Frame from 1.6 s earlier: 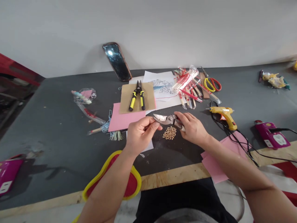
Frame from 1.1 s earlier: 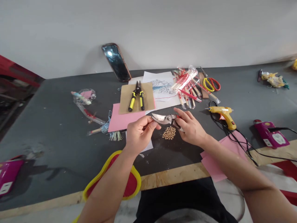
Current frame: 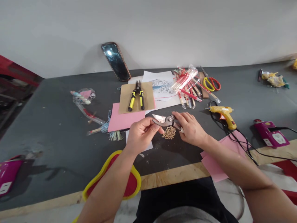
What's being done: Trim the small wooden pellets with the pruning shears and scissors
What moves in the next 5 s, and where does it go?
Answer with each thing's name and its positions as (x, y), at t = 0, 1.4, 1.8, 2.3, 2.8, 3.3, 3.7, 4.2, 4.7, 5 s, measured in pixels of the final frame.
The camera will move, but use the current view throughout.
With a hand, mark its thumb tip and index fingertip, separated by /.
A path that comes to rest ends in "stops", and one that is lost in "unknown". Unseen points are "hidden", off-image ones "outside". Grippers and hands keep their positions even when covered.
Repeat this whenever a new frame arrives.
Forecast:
left hand: (161, 123)/(163, 130) (163, 124)/(162, 129) (163, 125)/(162, 131) (163, 125)/(162, 132) (162, 124)/(162, 130) (162, 125)/(161, 133) (162, 122)/(163, 126) (162, 125)/(163, 131) (162, 124)/(163, 131) (160, 122)/(161, 124)
right hand: (179, 127)/(172, 114) (178, 126)/(171, 113) (181, 128)/(170, 114) (179, 127)/(170, 112) (179, 129)/(170, 113) (180, 130)/(169, 115) (179, 125)/(176, 122) (181, 128)/(176, 124) (181, 128)/(175, 125) (180, 127)/(174, 123)

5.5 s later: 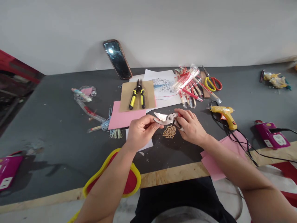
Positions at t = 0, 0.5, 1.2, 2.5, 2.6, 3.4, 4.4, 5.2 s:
right hand: (180, 126)/(174, 122) (181, 128)/(173, 124) (181, 127)/(174, 122) (180, 126)/(175, 123) (179, 127)/(174, 125) (180, 126)/(174, 122) (179, 127)/(173, 111) (179, 128)/(171, 115)

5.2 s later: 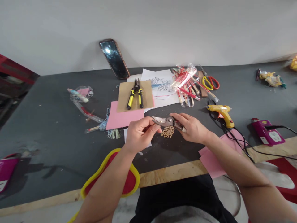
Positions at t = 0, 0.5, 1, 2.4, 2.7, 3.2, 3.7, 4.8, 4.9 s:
pruning shears with red and white handles: (175, 123) (176, 121) (186, 106) (187, 109) (187, 109) (186, 107) (196, 99) (175, 115) (175, 116)
thin wooden stick: (149, 126) (151, 125) (160, 123) hidden (166, 125) (163, 121) (157, 117) (148, 117) (148, 118)
left hand: (160, 123)/(160, 131) (160, 123)/(159, 129) (163, 122)/(163, 122) (164, 126)/(169, 129) (165, 124)/(166, 127) (162, 121)/(164, 122) (157, 117)/(158, 118) (153, 116)/(153, 116) (153, 116)/(154, 117)
right hand: (177, 127)/(169, 115) (179, 125)/(171, 110) (182, 112)/(186, 100) (172, 128)/(174, 133) (174, 121)/(174, 125) (186, 112)/(186, 112) (187, 112)/(187, 110) (176, 123)/(172, 116) (176, 123)/(172, 116)

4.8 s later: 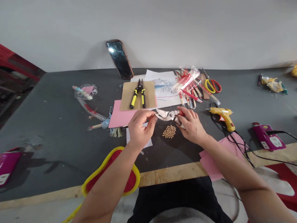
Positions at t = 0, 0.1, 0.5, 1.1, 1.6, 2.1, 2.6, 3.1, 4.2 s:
pruning shears with red and white handles: (177, 116) (177, 117) (176, 118) (175, 120) (175, 122) (187, 108) stops
thin wooden stick: (151, 117) (151, 118) (151, 119) (150, 122) (144, 127) (153, 117) (155, 115) hidden hidden
left hand: (156, 116)/(156, 116) (157, 116)/(157, 117) (158, 119)/(157, 120) (158, 119)/(157, 121) (156, 121)/(157, 123) (157, 117)/(157, 118) (157, 115)/(157, 117) (156, 115)/(157, 116) (162, 118)/(163, 119)
right hand: (178, 124)/(174, 117) (178, 124)/(174, 117) (177, 125)/(173, 119) (177, 126)/(174, 110) (180, 126)/(172, 115) (183, 115)/(187, 102) (183, 114)/(179, 109) (174, 115)/(173, 116) (174, 122)/(172, 126)

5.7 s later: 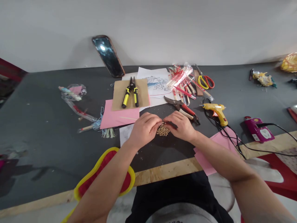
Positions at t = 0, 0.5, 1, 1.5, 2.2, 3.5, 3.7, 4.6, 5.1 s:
left hand: (161, 122)/(162, 124) (162, 122)/(163, 124) (152, 117)/(159, 114) (148, 119)/(154, 114) (167, 123)/(166, 120) (168, 123)/(165, 126) (168, 124)/(165, 126) (168, 125)/(165, 129) (167, 126)/(163, 128)
right hand: (164, 124)/(163, 124) (168, 122)/(164, 126) (173, 119)/(170, 121) (169, 125)/(169, 126) (171, 118)/(168, 120) (166, 121)/(165, 124) stops

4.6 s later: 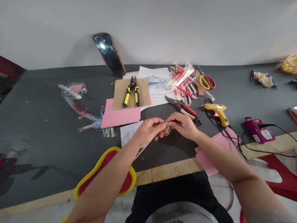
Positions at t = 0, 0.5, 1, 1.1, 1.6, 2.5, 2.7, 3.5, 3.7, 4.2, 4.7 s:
pruning shears with red and white handles: (182, 107) (182, 107) (182, 107) (182, 107) (182, 107) (186, 103) (188, 100) (169, 113) (169, 114) (168, 114) (170, 117)
thin wooden stick: (149, 142) (149, 142) (149, 141) (149, 142) (149, 130) (136, 131) (138, 134) (139, 121) stops
left hand: (170, 125)/(167, 128) (168, 125)/(164, 128) (166, 126)/(164, 129) (166, 126)/(164, 129) (162, 120)/(157, 124) (142, 104)/(140, 108) (151, 111)/(149, 114) (151, 112)/(149, 114) (151, 112)/(149, 114) (152, 114)/(151, 118) (155, 117)/(155, 120)
right hand: (167, 123)/(166, 124) (167, 123)/(166, 124) (167, 123)/(166, 125) (167, 123)/(166, 125) (171, 123)/(166, 126) (184, 104)/(185, 107) (190, 99)/(184, 105) (180, 123)/(171, 117) (180, 123)/(170, 117) (178, 124)/(169, 118) (173, 122)/(168, 110)

